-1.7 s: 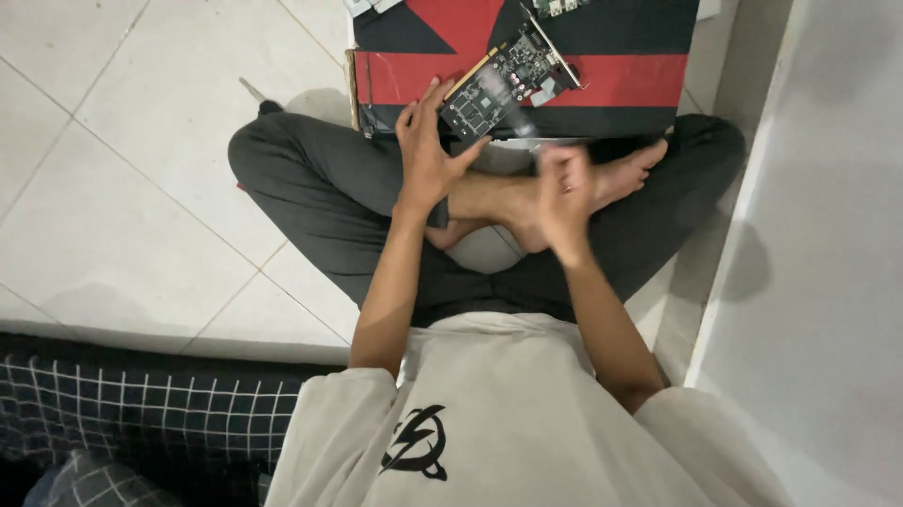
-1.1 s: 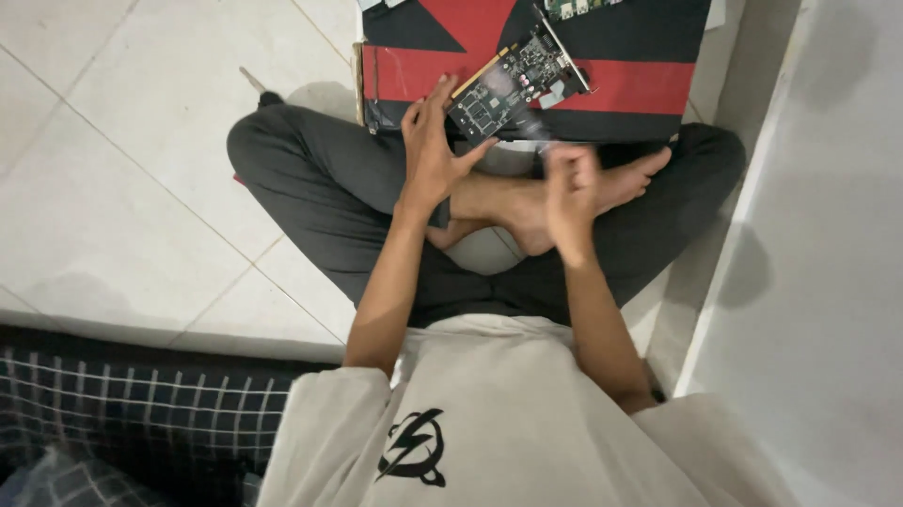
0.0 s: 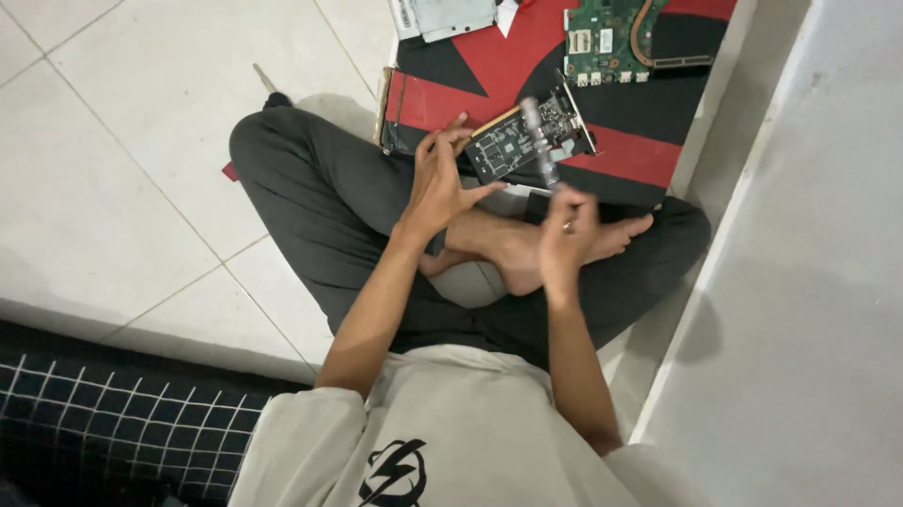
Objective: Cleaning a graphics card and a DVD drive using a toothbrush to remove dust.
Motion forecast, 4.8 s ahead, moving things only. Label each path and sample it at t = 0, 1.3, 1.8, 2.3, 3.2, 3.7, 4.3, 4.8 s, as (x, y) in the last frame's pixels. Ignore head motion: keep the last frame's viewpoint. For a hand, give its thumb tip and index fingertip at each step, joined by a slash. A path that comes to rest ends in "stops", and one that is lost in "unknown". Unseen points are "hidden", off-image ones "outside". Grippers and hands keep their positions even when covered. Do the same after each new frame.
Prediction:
clear toothbrush: (546, 161) (546, 178) (550, 176) (525, 186) (543, 170) (529, 178) (518, 189) (500, 179)
left hand: (504, 189)/(466, 142) (505, 191)/(466, 129) (503, 193)/(477, 138) (505, 189)/(476, 133) (499, 186)/(473, 133) (499, 186)/(473, 131) (502, 182)/(476, 126) (496, 181)/(471, 131)
right hand: (561, 199)/(556, 196) (558, 204)/(553, 204) (563, 207)/(559, 206) (536, 216)/(534, 215) (561, 201)/(554, 199) (543, 203)/(537, 202) (526, 206)/(524, 205) (514, 207)/(513, 205)

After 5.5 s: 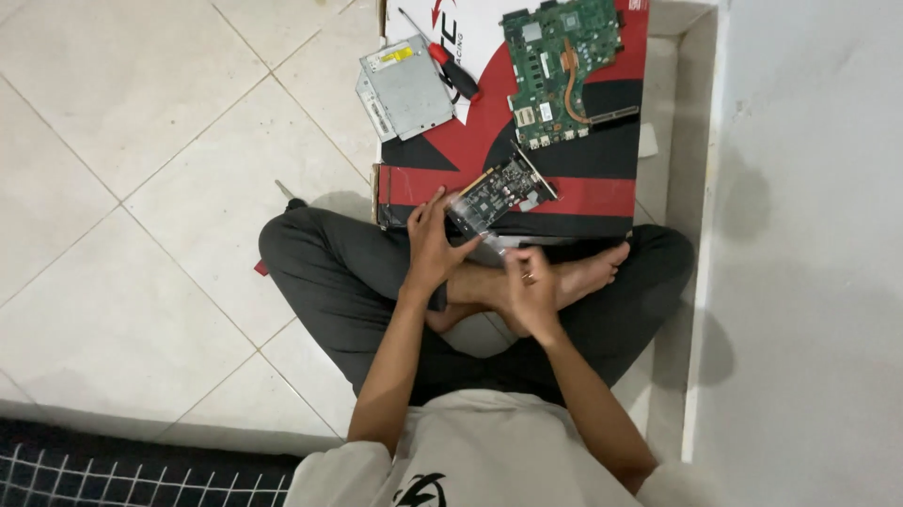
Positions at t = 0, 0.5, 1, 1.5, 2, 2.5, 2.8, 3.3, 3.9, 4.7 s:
clear toothbrush: (490, 239) (485, 240) (493, 237) (522, 220) (520, 218) (512, 227) (487, 237) (503, 242) (520, 227) (527, 226)
right hand: (505, 256)/(506, 254) (502, 264)/(501, 261) (511, 257)/(509, 257) (542, 251)/(539, 250) (538, 248)/(535, 243) (524, 253)/(521, 254) (502, 263)/(502, 260) (518, 257)/(516, 257) (523, 258)/(522, 258) (543, 249)/(541, 250)

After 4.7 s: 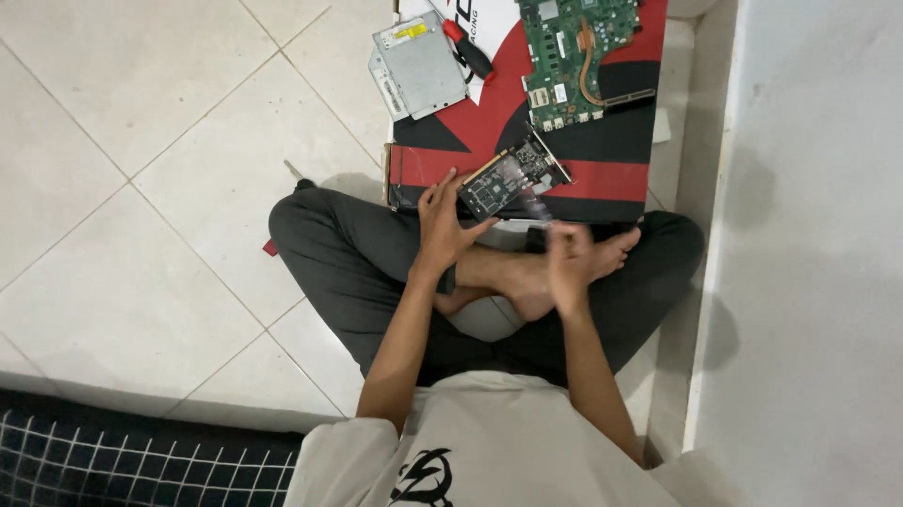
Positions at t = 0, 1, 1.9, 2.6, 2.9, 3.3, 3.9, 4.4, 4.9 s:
clear toothbrush: (536, 208) (536, 208) (543, 225) (545, 225) (519, 241) (534, 216) (526, 225) (531, 203) (522, 207)
right hand: (552, 231)/(550, 233) (550, 234)/(550, 233) (557, 250)/(557, 247) (561, 252)/(566, 251) (529, 263)/(530, 260) (549, 244)/(551, 241) (541, 243)/(527, 247) (542, 225)/(536, 217) (535, 230)/(529, 222)

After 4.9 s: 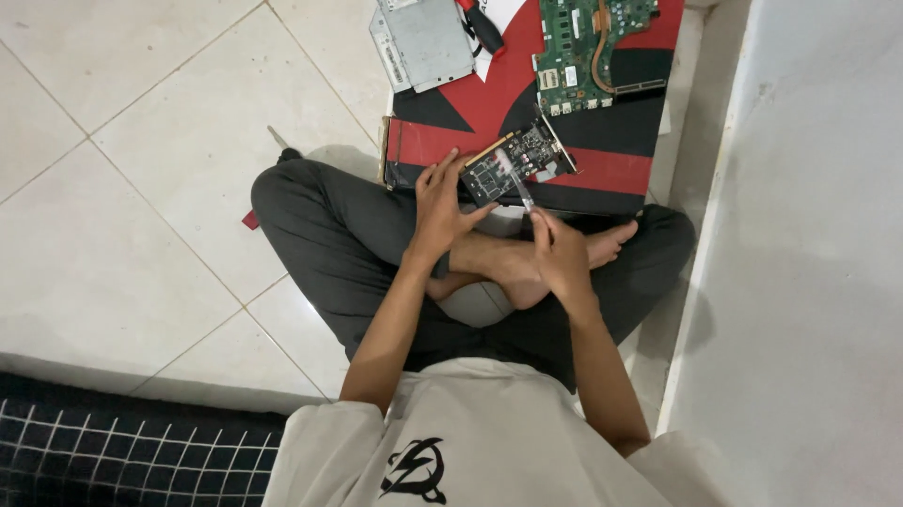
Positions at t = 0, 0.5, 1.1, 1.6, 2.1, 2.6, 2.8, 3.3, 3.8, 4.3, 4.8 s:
clear toothbrush: (523, 194) (517, 182) (504, 196) (505, 197) (496, 203) (492, 215) (508, 243) (497, 245) (526, 229) (518, 222) (512, 210)
right hand: (535, 219)/(529, 210) (525, 204)/(521, 194) (509, 221)/(508, 211) (512, 223)/(508, 216) (502, 227)/(500, 215) (497, 238)/(498, 226) (515, 264)/(514, 249) (502, 263)/(504, 251) (540, 248)/(527, 246) (528, 245)/(514, 243) (523, 229)/(509, 229)

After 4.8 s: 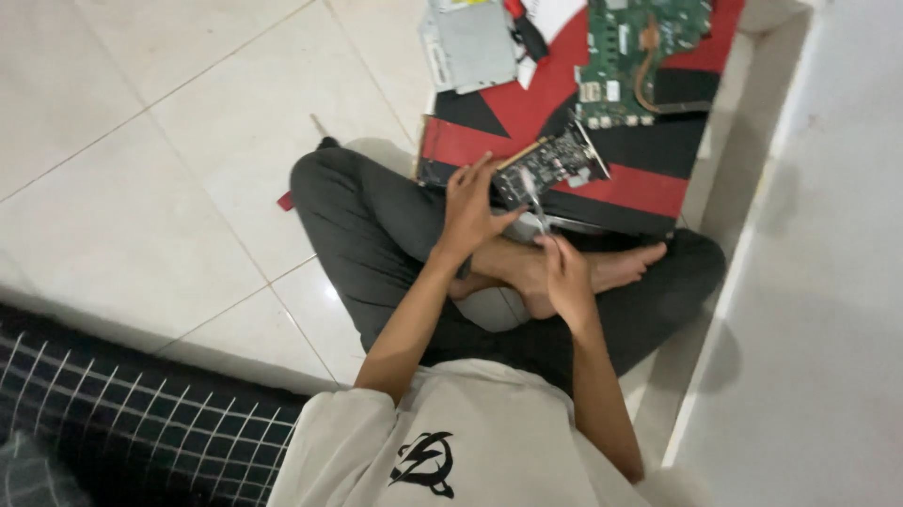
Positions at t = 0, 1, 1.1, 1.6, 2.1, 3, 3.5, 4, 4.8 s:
clear toothbrush: (542, 220) (626, 207) (624, 195) (640, 187) (618, 189) (649, 173) (641, 179) (653, 192) (578, 206)
left hand: (523, 214)/(501, 166) (417, 225)/(402, 189) (361, 229)/(338, 205) (227, 434)/(218, 448) (461, 209)/(469, 196) (431, 257)/(426, 272) (634, 475)/(648, 492) (528, 339)/(527, 346) (543, 199)/(535, 139)
right hand: (550, 240)/(536, 238) (622, 238)/(633, 213) (622, 227)/(637, 199) (624, 220)/(638, 201) (631, 219)/(634, 211) (641, 203)/(653, 192) (632, 208)/(647, 193) (655, 223)/(662, 213) (599, 229)/(585, 230)

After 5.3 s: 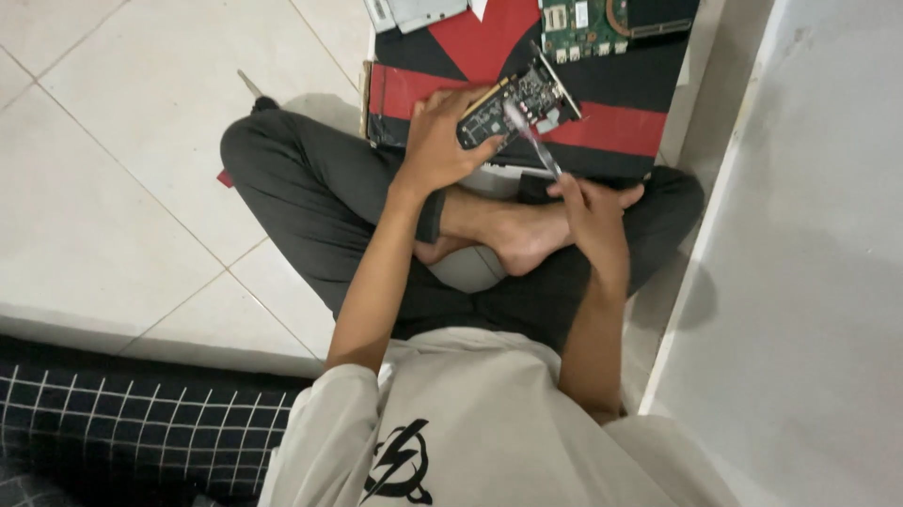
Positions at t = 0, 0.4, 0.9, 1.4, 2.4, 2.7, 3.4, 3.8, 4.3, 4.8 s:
clear toothbrush: (545, 155) (537, 167) (535, 174) (528, 175) (514, 190) (520, 182) (516, 184) (523, 180) (516, 178) (522, 158)
left hand: (498, 142)/(492, 90) (496, 169)/(495, 88) (492, 175)/(494, 87) (491, 174)/(495, 87) (491, 173)/(497, 87) (493, 172)/(496, 87) (492, 174)/(494, 86) (492, 172)/(496, 85) (491, 175)/(496, 87) (515, 154)/(529, 76)
right hand: (565, 182)/(555, 193) (560, 197)/(543, 214) (553, 204)/(539, 220) (544, 208)/(531, 223) (534, 215)/(522, 230) (541, 206)/(532, 224) (537, 208)/(527, 219) (539, 211)/(527, 222) (533, 210)/(518, 213) (519, 199)/(497, 198)

